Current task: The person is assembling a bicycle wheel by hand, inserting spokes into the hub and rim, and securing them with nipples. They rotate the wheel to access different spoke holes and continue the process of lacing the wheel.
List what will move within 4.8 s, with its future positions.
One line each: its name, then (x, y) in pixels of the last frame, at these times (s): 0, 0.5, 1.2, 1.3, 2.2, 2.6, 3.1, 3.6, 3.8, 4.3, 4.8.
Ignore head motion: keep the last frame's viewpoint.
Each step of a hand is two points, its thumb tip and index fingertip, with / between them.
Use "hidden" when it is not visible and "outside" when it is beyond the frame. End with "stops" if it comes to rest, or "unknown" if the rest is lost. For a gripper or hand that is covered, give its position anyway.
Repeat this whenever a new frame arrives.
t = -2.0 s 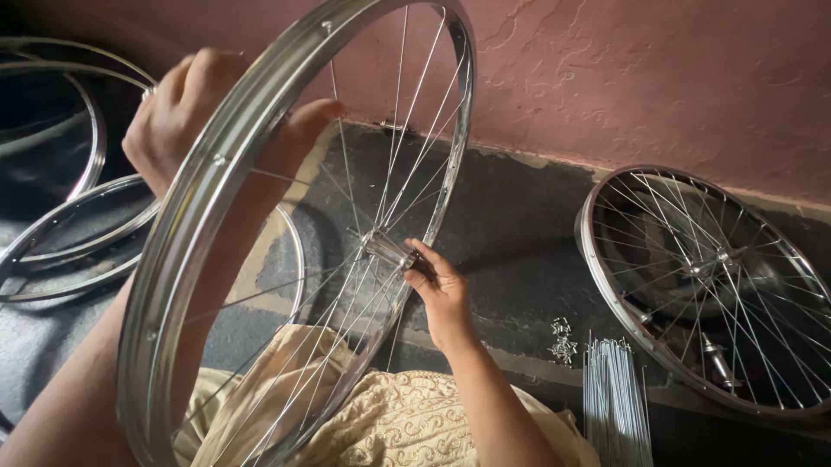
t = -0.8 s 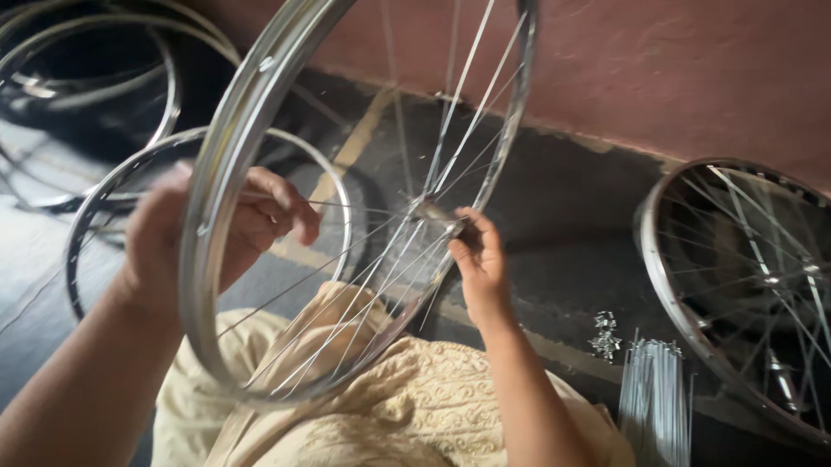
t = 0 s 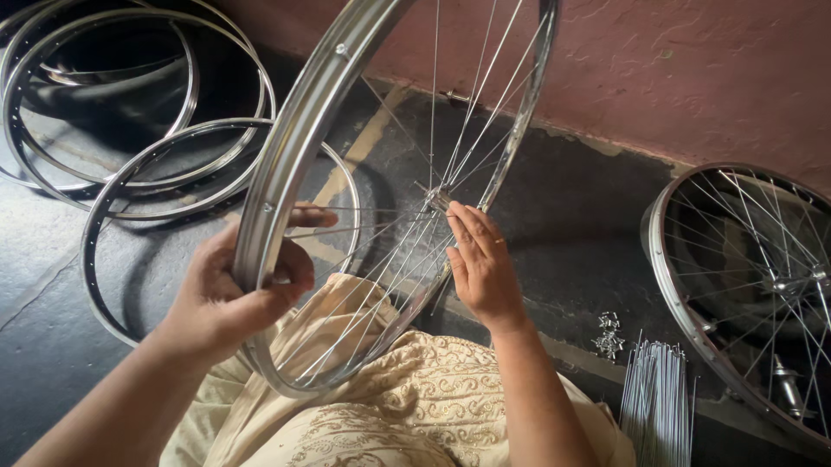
partly laced bicycle wheel: (409, 192) (391, 192) (386, 195) (386, 195) (409, 183) (475, 195) (485, 200) (470, 200) (474, 196) (457, 195) (454, 198)
small spoke nipple: hidden hidden hidden hidden hidden hidden hidden hidden hidden (516, 372) (500, 295)
left hand: (287, 298)/(311, 219) (259, 303)/(267, 293) (226, 295)/(239, 300) (229, 298)/(239, 299) (318, 301)/(325, 291) (492, 292)/(494, 274) (490, 295)/(505, 297) (463, 327)/(479, 321) (484, 311)/(499, 300) (486, 284)/(493, 282) (493, 284)/(498, 281)
right hand: (448, 247)/(450, 212) (444, 248)/(444, 217) (599, 321)/(605, 323) (596, 319)/(604, 321) (629, 266)/(632, 265) (456, 393)/(452, 383) (428, 390)/(423, 381) (422, 412)/(420, 406) (450, 392)/(446, 384) (517, 380)/(515, 366) (507, 309)/(505, 295)

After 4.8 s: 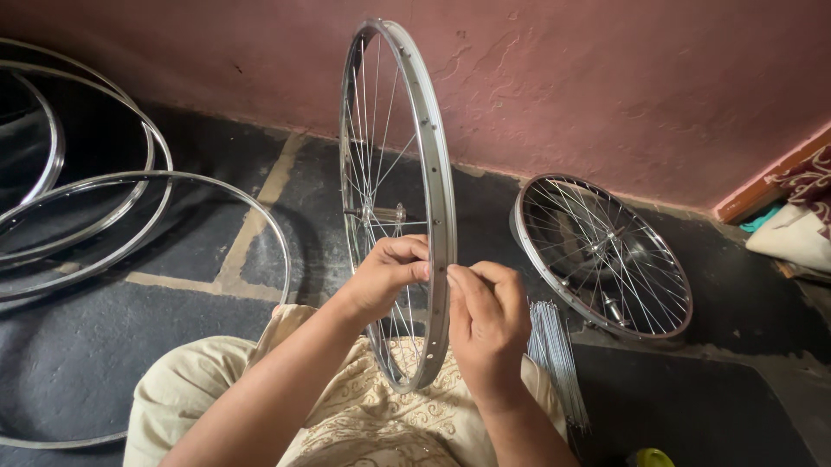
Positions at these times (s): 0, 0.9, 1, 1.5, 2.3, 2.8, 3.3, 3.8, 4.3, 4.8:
left hand: (433, 272)/(436, 269) (429, 267)/(432, 263) (429, 269)/(432, 261) (431, 266)/(444, 274) (418, 275)/(425, 271) (417, 270)/(428, 266) (427, 269)/(435, 280) (418, 278)/(425, 268) (416, 266)/(428, 265) (422, 273)/(434, 282)
right hand: (453, 280)/(453, 267) (433, 284)/(435, 274) (437, 286)/(438, 272) (435, 293)/(439, 272) (430, 288)/(431, 270) (428, 279)/(433, 270) (397, 355)/(446, 318) (403, 362)/(442, 326) stops

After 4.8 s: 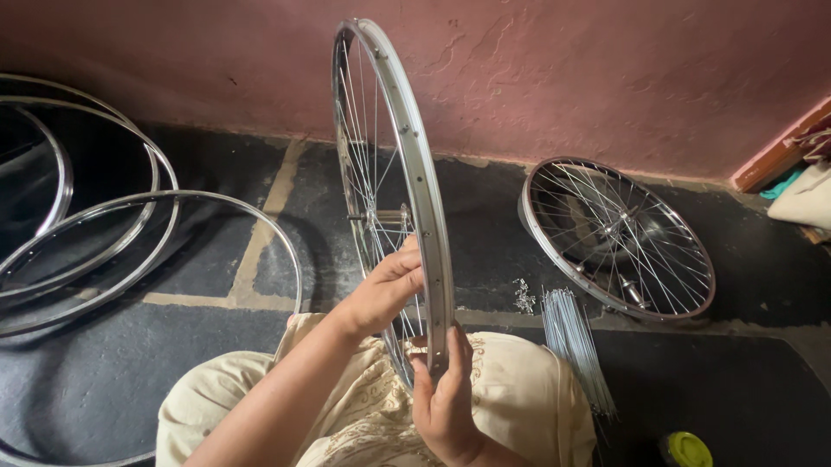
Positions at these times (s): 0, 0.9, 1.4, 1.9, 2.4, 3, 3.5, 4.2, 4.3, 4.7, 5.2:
left hand: (433, 273)/(446, 281) (428, 270)/(447, 265) (431, 277)/(439, 277) (426, 282)/(433, 275) (421, 287)/(434, 289) (428, 289)/(442, 288) (430, 268)/(386, 205) (439, 356)/(454, 316) (439, 357)/(452, 314) (442, 366)/(459, 336) (431, 369)/(450, 330)
right hand: (421, 364)/(454, 330) (418, 364)/(443, 327) (413, 350)/(447, 300) (420, 336)/(438, 280) (410, 348)/(434, 290) (413, 353)/(453, 293) (413, 369)/(444, 321) (446, 94)/(439, 83) (426, 83)/(421, 74) (412, 91)/(406, 89) (421, 63)/(408, 60)

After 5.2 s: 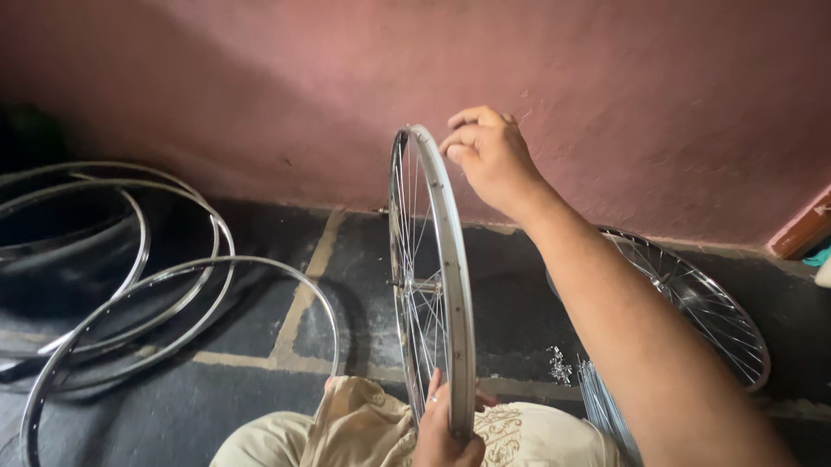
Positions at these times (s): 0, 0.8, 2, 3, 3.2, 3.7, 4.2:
partly laced bicycle wheel: (428, 284) (424, 287) (377, 252) (372, 268) (375, 271) stops
thin metal spoke: hidden hidden hidden (590, 364) (572, 325) (502, 317) (499, 317)
left hand: (466, 441)/(485, 399) (483, 426)/(473, 401) (358, 346)/(340, 291) (307, 315)/(296, 254) (298, 335)/(283, 273) (275, 360)/(267, 287) (277, 364)/(270, 296)
right hand: (456, 153)/(445, 151) (421, 135)/(414, 132) (585, 415)/(602, 406) (592, 353)/(584, 341) (540, 308)/(535, 295) (499, 304)/(476, 302) (500, 306)/(480, 307)

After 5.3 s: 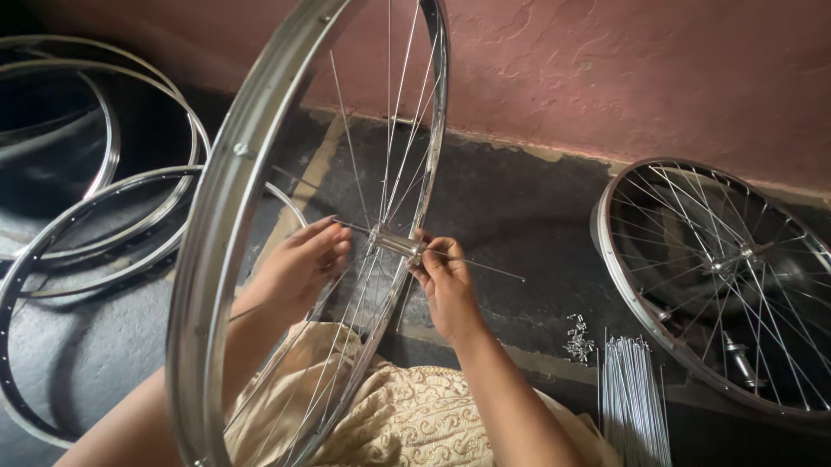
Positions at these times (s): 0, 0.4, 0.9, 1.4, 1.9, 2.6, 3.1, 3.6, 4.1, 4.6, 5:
partly laced bicycle wheel: (338, 240) (335, 245) (330, 248) (331, 244) (331, 245) (363, 239) (373, 235) (366, 234) (372, 236) (315, 237) (328, 227)
thin metal spoke: (428, 250) (335, 231) (295, 210) (293, 197) (315, 241) (336, 285) (353, 277) hidden hidden hidden hidden
left hand: (332, 228)/(339, 216) (259, 209)/(268, 208) (208, 130)/(195, 135) (338, 42)/(292, 51) (238, 133)/(259, 120) (274, 409)/(271, 297) (276, 405)/(275, 314) (263, 407)/(292, 351) (281, 398)/(303, 366) (216, 376)/(233, 349) (212, 341)/(240, 297)
right hand: (429, 253)/(432, 251) (424, 262)/(432, 242) (415, 268)/(415, 241) (411, 271)/(413, 242) (413, 267)/(412, 242) (422, 257)/(419, 255) (417, 272)/(418, 266) (392, 286)/(392, 283) (396, 279)/(395, 274) (577, 264)/(584, 249) (562, 316)/(567, 301)

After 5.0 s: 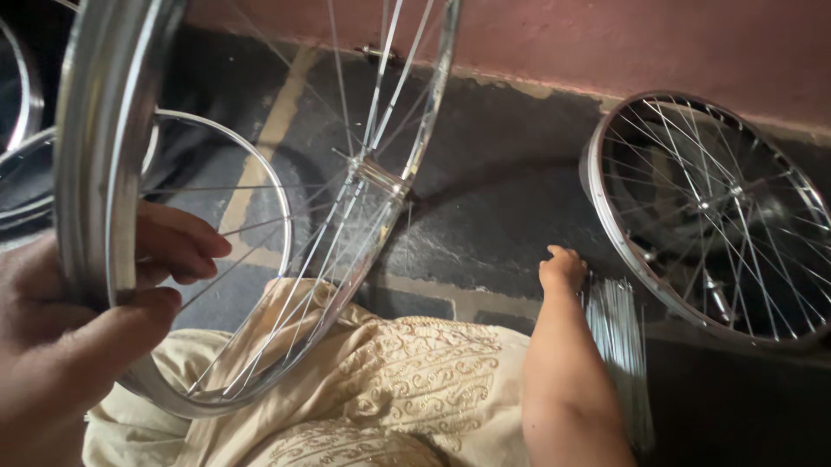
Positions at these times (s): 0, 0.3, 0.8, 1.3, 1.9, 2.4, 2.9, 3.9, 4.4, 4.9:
partly laced bicycle wheel: (292, 175) (278, 170) (293, 164) (375, 165) (400, 177) (397, 176) (402, 174) (387, 179) (374, 177) (376, 185)
small spoke nipple: hidden hidden hidden hidden hidden hidden (535, 341) (465, 283) (445, 285) hidden
left hand: (165, 311)/(194, 260) (140, 295)/(182, 251) (189, 303)/(209, 283) (407, 273)/(410, 250) (433, 281)/(445, 268) (445, 296)/(452, 293) (461, 272)/(468, 272) (456, 268)/(466, 264) (442, 264)/(447, 255) (449, 259)/(474, 259)
right hand: (545, 261)/(551, 246) (557, 255)/(560, 254) (569, 224)/(576, 216) (439, 354)/(441, 354) (421, 387)/(420, 375) (407, 415)/(409, 403) (533, 350)/(537, 340) (465, 295)/(466, 286) (451, 316)/(440, 293) (457, 310)/(452, 296)

